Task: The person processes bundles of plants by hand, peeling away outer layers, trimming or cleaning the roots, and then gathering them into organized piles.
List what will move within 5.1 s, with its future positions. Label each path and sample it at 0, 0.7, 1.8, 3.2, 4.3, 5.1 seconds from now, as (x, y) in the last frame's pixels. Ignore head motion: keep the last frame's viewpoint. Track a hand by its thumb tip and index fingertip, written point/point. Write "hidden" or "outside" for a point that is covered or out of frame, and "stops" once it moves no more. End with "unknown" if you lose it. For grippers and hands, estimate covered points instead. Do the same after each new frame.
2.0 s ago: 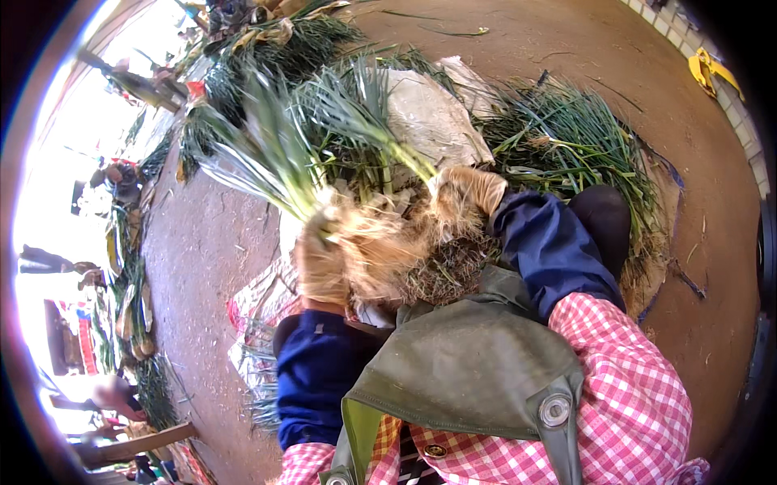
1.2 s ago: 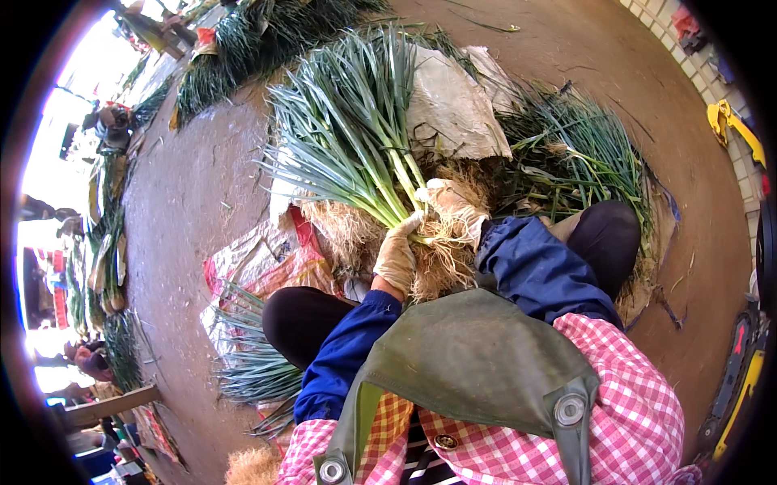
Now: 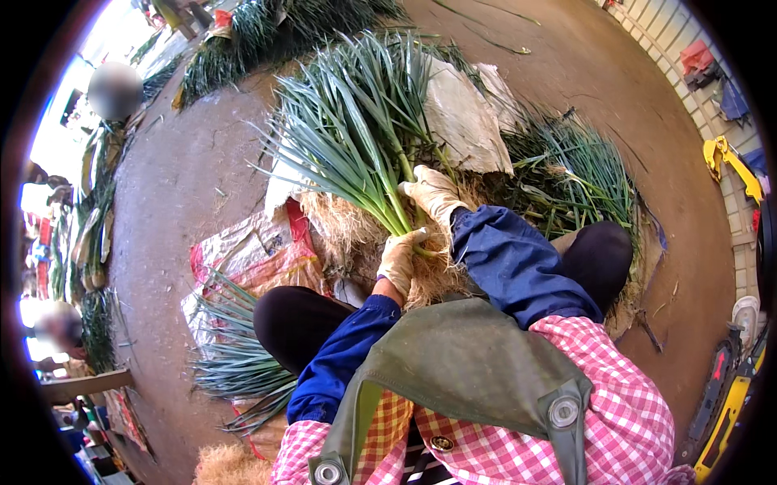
bunch of green onions: (370, 179) (380, 184) (390, 182) (376, 192) (383, 174) (392, 169)
loose green onion leaf: hidden (421, 156) (591, 175) hidden hidden hidden
left hand: (423, 230)/(424, 227) (427, 225)/(431, 224) (426, 225)/(436, 212) (423, 226)/(429, 221) (424, 220)/(431, 219) (431, 217)/(442, 211)
right hand: (402, 186)/(417, 178) (426, 170)/(425, 182) (582, 189)/(583, 189) (428, 236)/(433, 243) (411, 160)/(418, 160) (463, 234)/(452, 232)

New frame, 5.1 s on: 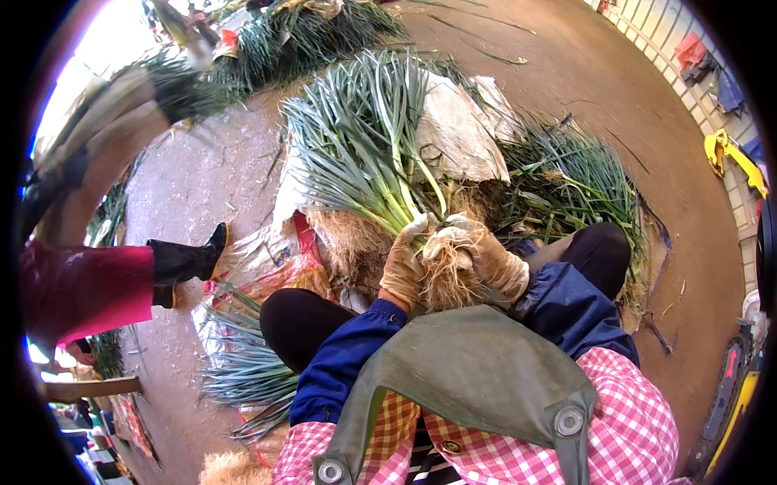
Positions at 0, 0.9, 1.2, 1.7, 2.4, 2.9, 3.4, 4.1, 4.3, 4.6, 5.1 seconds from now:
bunch of green onions: (382, 179) (461, 148) (559, 156) (591, 189) (433, 39) (282, 12) (236, 15) (174, 375) (293, 376) (305, 385) (307, 394)
left hand: (422, 223)/(433, 217) (538, 144)/(550, 145) (669, 164)/(683, 181) (565, 248)/(557, 239) outside unknown
right hand: (451, 237)/(441, 236) (661, 260)/(659, 259) (644, 224)/(641, 223) (641, 156)/(609, 128) (659, 156)/(652, 137) (649, 184)/(639, 171) (622, 128)/(603, 118) (610, 119)/(591, 107) (598, 114)/(581, 107) (590, 118)/(575, 118) (578, 131)/(569, 137)

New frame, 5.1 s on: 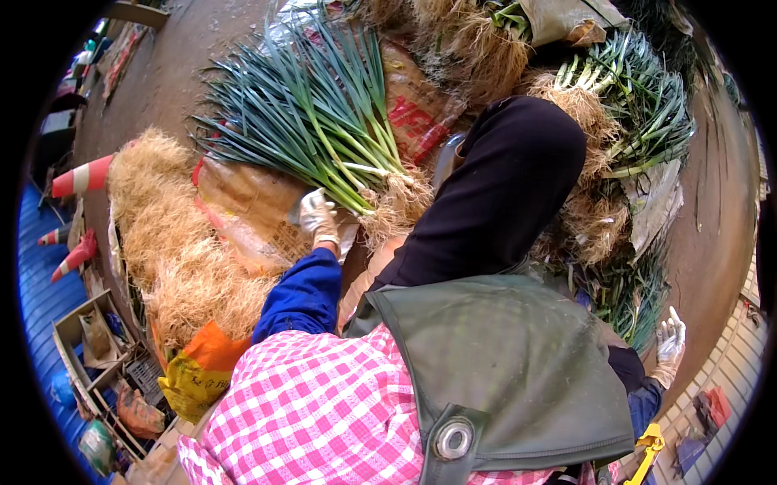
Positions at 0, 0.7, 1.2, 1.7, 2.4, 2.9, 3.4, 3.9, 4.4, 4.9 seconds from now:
bunch of green onions: hidden hidden (648, 157) (669, 179) (641, 165) (648, 153) (645, 165) (645, 165) (632, 155) (622, 168)
loose green onion leaf: hidden hidden hidden hidden hidden hidden (648, 176) (658, 251) hidden hidden
left hand: (323, 188)/(329, 187) (386, 146)/(393, 141) (610, 244)/(623, 232) (627, 199)/(627, 182) (605, 201)/(601, 206) (622, 174)/(619, 194) (606, 182)/(606, 215) (619, 196)/(613, 207) (600, 209)/(601, 210) (603, 213)/(601, 221)
right hand: (682, 323)/(675, 313) (670, 306)/(667, 292) (634, 171)/(624, 178) (648, 185)/(645, 187) (619, 178)/(609, 174) (624, 196)/(619, 195) (639, 172)/(628, 168) (674, 248)/(666, 240) (621, 195)/(618, 202) (639, 176)/(626, 175)

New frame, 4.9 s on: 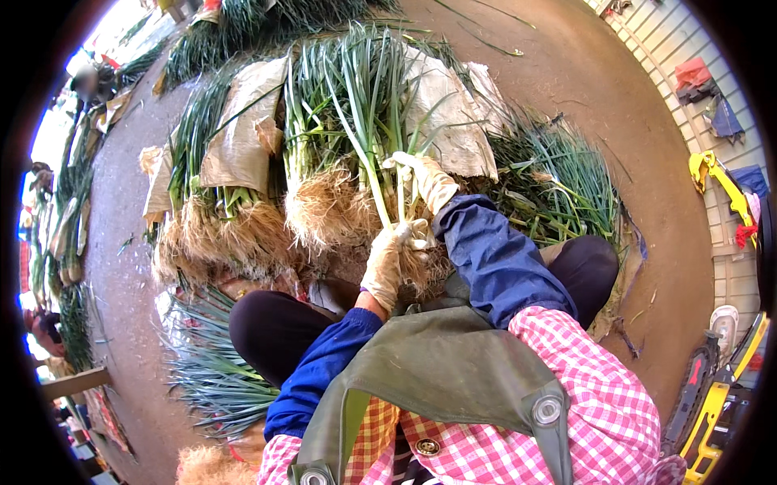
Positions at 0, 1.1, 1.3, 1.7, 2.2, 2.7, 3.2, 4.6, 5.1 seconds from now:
bunch of green onions: (379, 176) (377, 154) (377, 165) (367, 176) (321, 152) (325, 168) (329, 181) (348, 161) (348, 158)
left hand: (406, 224)/(417, 223) (422, 222)/(424, 220) (412, 225)/(417, 224) (404, 218)/(418, 218) (353, 196)/(371, 182) (383, 211)/(387, 214) (387, 223)/(390, 218) (384, 218)/(384, 217) (383, 211)/(391, 210)
right hand: (397, 153)/(393, 167) (417, 188)/(420, 191) (411, 192)/(414, 192) (448, 205)/(435, 213) (552, 182)/(553, 176) (380, 157)/(388, 161) (366, 191)/(375, 190) (370, 190)/(371, 198) (525, 181)/(513, 188)

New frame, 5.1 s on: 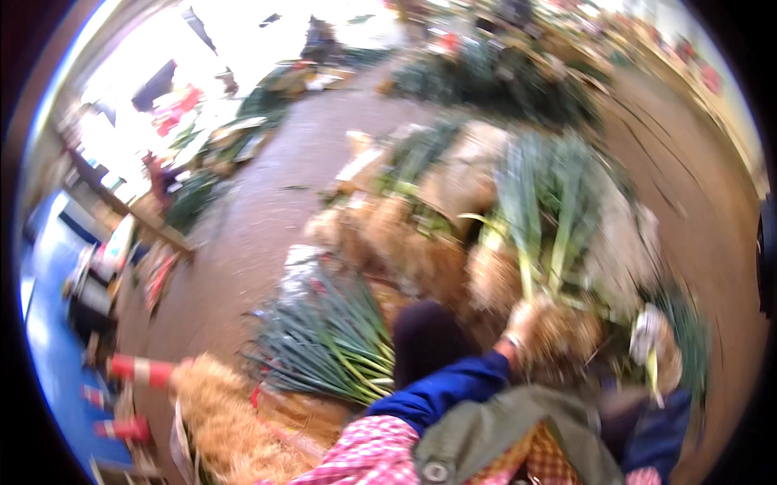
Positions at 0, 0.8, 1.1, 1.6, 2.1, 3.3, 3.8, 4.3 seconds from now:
bunch of green onions: (540, 249) (533, 268) (536, 272) (537, 267) (544, 267) (531, 269) stops
left hand: (546, 301)/(550, 304) (543, 313)/(547, 315) (543, 316)/(544, 319) (538, 309)/(541, 311) (546, 307)/(553, 309) (531, 310)/(536, 310) (539, 316)/(542, 313) (541, 316)/(543, 313)
right hand: (650, 320)/(640, 322) (558, 255)/(566, 266) (561, 264)/(571, 265) (524, 357)/(520, 359) (673, 362)/(679, 355) (530, 341)/(533, 338) (533, 276)/(542, 269) (547, 280)/(541, 291)

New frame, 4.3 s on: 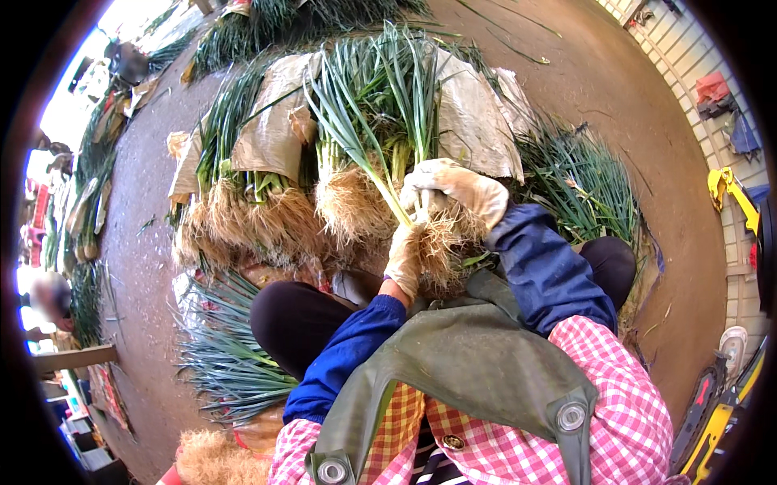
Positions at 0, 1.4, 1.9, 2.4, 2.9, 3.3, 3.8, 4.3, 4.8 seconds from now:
bunch of green onions: (395, 170) (380, 155) (343, 177) (342, 165) (325, 175) (298, 182) (248, 202) (243, 194) (239, 208)
bunch of green onions: hidden hidden hidden hidden (347, 126) (347, 126) (347, 126) (341, 145) (388, 91)
loose green onion leaf: (420, 152) (595, 137) hidden hidden hidden hidden hidden hidden hidden
wilted green onion stalk: hidden hidden (387, 128) (385, 134) (540, 188) (593, 202) hidden hidden hidden
left hand: (426, 218)/(428, 212) (396, 205)/(417, 184) (384, 204)/(395, 196) (380, 200)/(390, 195) (334, 200)/(353, 182) (266, 258)/(285, 228) (270, 269)/(287, 240) (271, 237)/(286, 219) (262, 232)/(280, 214)
right hand: (414, 178)/(413, 192) (607, 175)/(609, 177) (394, 137)/(402, 96) (391, 124)/(391, 128) (589, 214)/(586, 207) (605, 192)/(604, 189) (499, 170)/(487, 131) (347, 204)/(343, 198) (441, 104)/(434, 90)

